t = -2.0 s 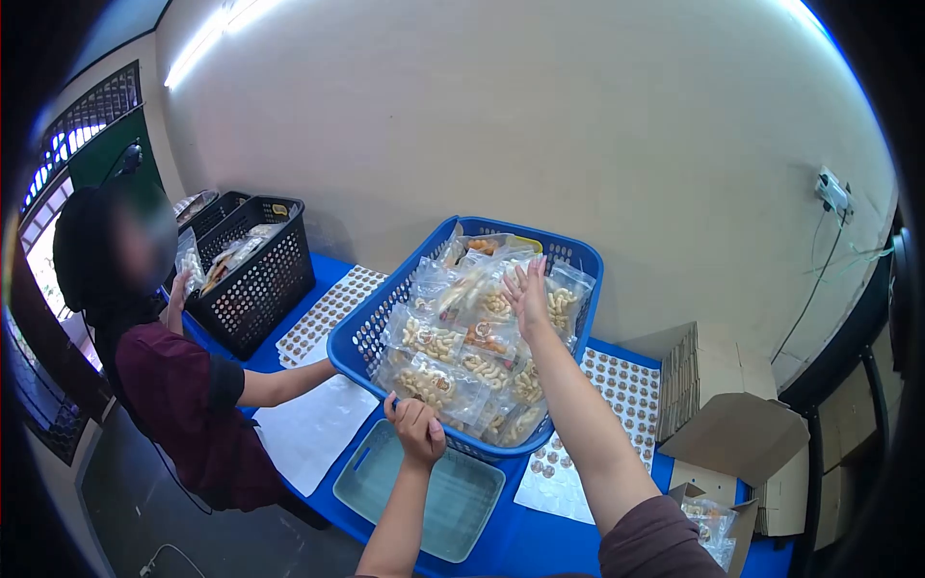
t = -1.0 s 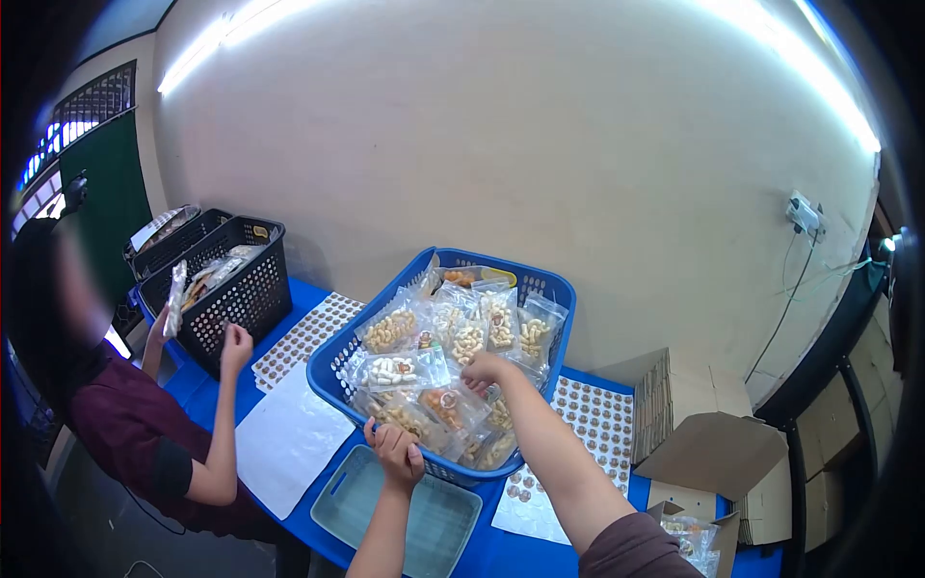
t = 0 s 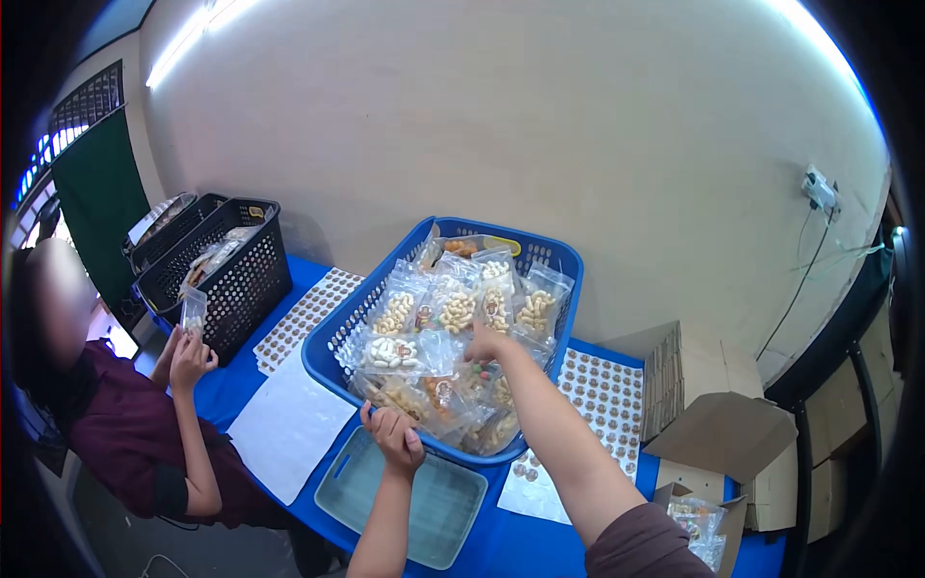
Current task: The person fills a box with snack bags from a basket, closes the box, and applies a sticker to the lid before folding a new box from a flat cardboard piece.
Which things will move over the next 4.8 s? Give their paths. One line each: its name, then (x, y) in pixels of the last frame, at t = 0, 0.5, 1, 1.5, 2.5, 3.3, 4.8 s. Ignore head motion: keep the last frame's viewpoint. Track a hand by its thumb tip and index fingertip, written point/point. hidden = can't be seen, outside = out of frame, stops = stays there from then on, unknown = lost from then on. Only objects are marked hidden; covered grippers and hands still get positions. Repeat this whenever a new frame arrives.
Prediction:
left hand: (413, 429)/(411, 432) (413, 429)/(411, 431) (412, 429)/(410, 433) (411, 429)/(410, 433) (412, 428)/(412, 426) (413, 428)/(411, 429) (481, 460)/(477, 451)
right hand: (459, 360)/(466, 330) (470, 381)/(461, 375) (464, 364)/(454, 332) (487, 314)/(482, 297) (472, 362)/(477, 336) (448, 360)/(450, 332) (730, 541)/(718, 518)

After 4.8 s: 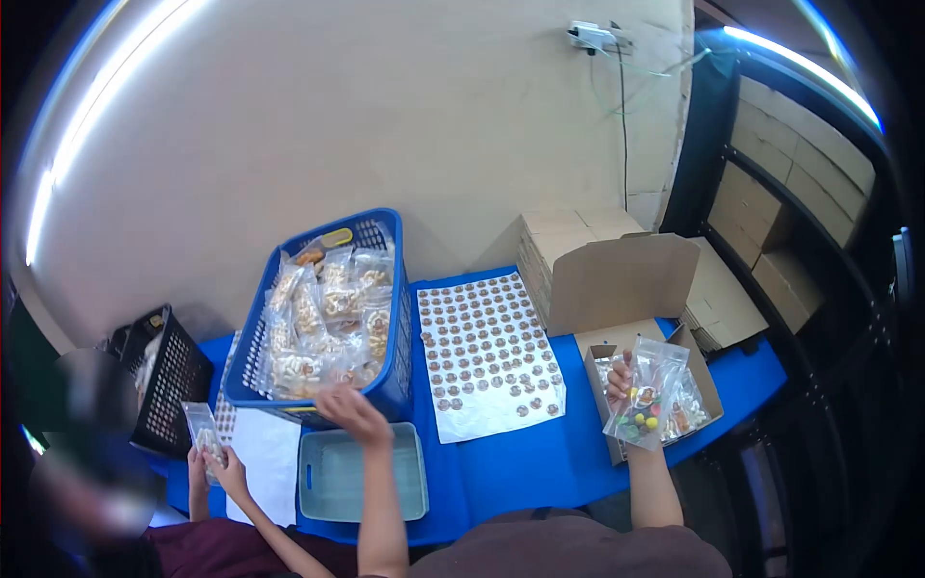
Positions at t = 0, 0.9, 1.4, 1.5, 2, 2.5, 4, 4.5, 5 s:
blue plastic basket: (327, 321) (347, 317) stops
cardboard box with hinged lid: (642, 364) (642, 364) (642, 364) (642, 364) (642, 364) (636, 361) (659, 386) (653, 388) (646, 379)
clear bag of colorful candy: (646, 397) (621, 407) (640, 415) (643, 414) (644, 417) (644, 417) hidden hidden hidden
clear bag of colorful candy: (653, 384) (498, 354) (333, 324) (355, 319) hidden hidden hidden hidden hidden
left hand: (353, 394)/(353, 391) (500, 370)/(487, 362) (344, 334)/(311, 321) (370, 325)/(344, 306) (584, 333)/(573, 306) (582, 322)/(572, 323) (599, 428)/(604, 431) (641, 410)/(600, 397) (626, 413)/(605, 386)
right hand: (657, 365)/(624, 350) (630, 382)/(615, 386) (654, 379)/(648, 380) (671, 368)/(666, 369) (703, 307)/(704, 301) (684, 283)/(684, 281) (729, 385)/(735, 356) (708, 369)/(695, 374) (694, 373)/(700, 354)

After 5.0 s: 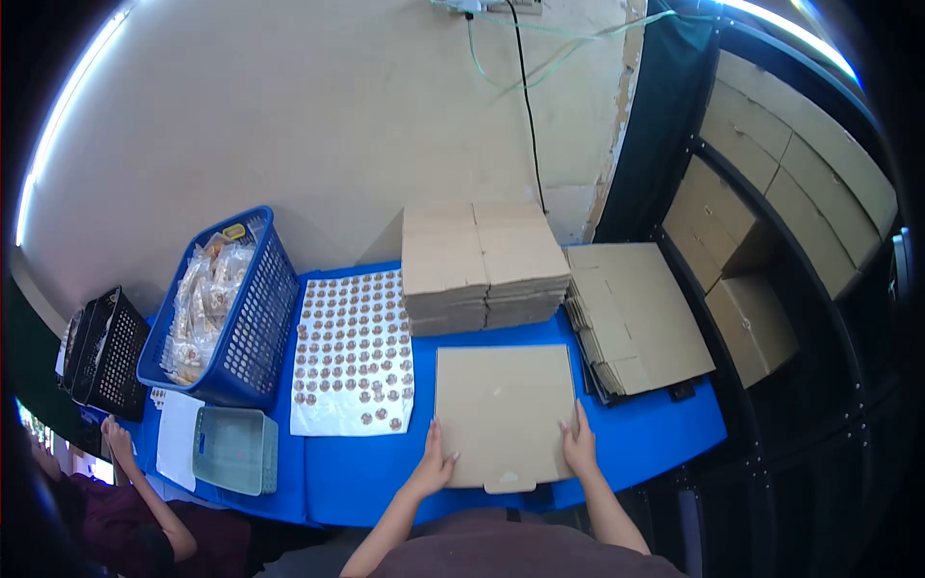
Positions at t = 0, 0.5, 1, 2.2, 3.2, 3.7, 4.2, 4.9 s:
cardboard box with hinged lid: (506, 416) (499, 400) (495, 399) (498, 392) stops
left hand: (454, 453)/(431, 419) (443, 454)/(418, 424) (434, 484)/(414, 450) (426, 454)/(415, 430) (332, 408)/(312, 400) (332, 415)/(324, 406) (332, 416)/(328, 411) (385, 418)/(382, 416)
right hand: (563, 425)/(581, 402) (490, 476)/(485, 443) (482, 473)/(481, 441) (494, 481)/(489, 428) (493, 428)/(488, 409) stops

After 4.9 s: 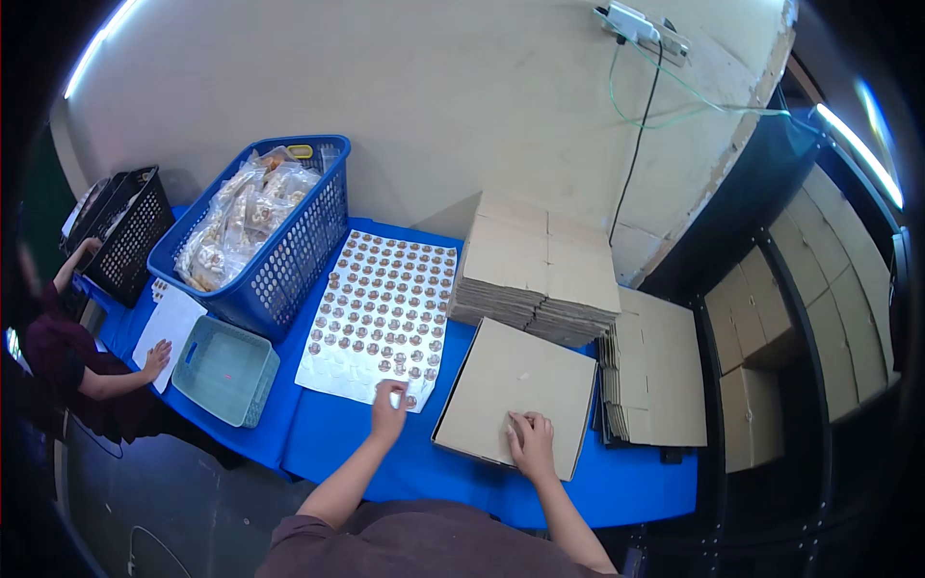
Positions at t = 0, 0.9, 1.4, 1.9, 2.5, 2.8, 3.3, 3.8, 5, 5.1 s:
cardboard box with hinged lid: (516, 397) (516, 397) (516, 397) (516, 397) (516, 397) (516, 397) (521, 402) (529, 420) (520, 413) (520, 413)
small round sticker: (396, 394) (458, 461) (353, 486) (307, 503) (350, 517) (404, 524) (591, 496) (590, 471) (564, 465) (562, 465)
left hand: (404, 393)/(402, 390) (450, 465)/(449, 444) (340, 491)/(344, 484) (291, 507)/(297, 505) (336, 521)/(343, 520) (395, 524)/(399, 528) (455, 456)/(459, 443) (475, 480)/(482, 476) (569, 473)/(579, 450) (570, 473)/(579, 450)
right hand: (512, 433)/(514, 417) (464, 466)/(465, 451) (354, 483)/(354, 485) (299, 496)/(303, 503) (348, 515)/(348, 518) (407, 530)/(408, 528) (593, 501)/(591, 502) (597, 475)/(597, 475) (573, 468)/(569, 467) (572, 467)/(568, 467)

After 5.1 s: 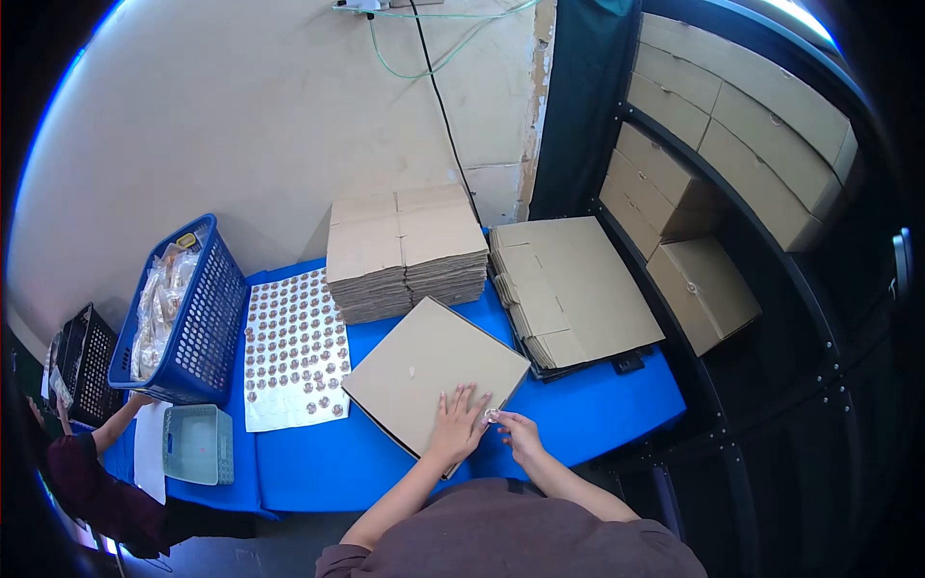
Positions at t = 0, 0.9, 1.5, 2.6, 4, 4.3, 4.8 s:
left hand: (489, 422)/(489, 395) (489, 411)/(457, 376) (490, 408)/(458, 375) (493, 418)/(480, 381) (500, 427)/(484, 382) (484, 408)/(473, 380) (485, 408)/(474, 381)

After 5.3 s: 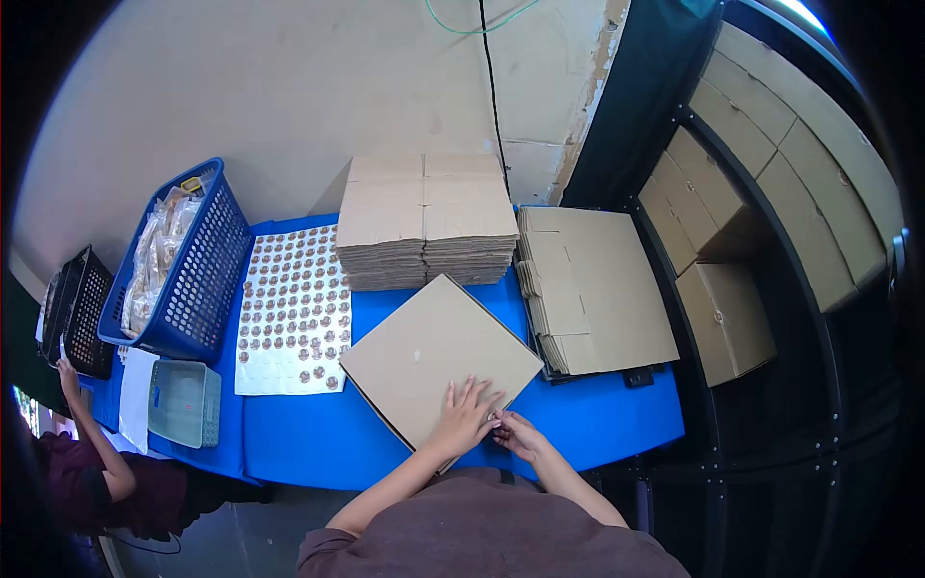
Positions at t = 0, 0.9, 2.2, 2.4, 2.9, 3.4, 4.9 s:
right hand: (500, 409)/(496, 418) (502, 420)/(497, 422) (502, 419)/(497, 426) (502, 419)/(496, 427) (500, 423)/(499, 430) (503, 417)/(507, 441) (494, 410)/(490, 424)

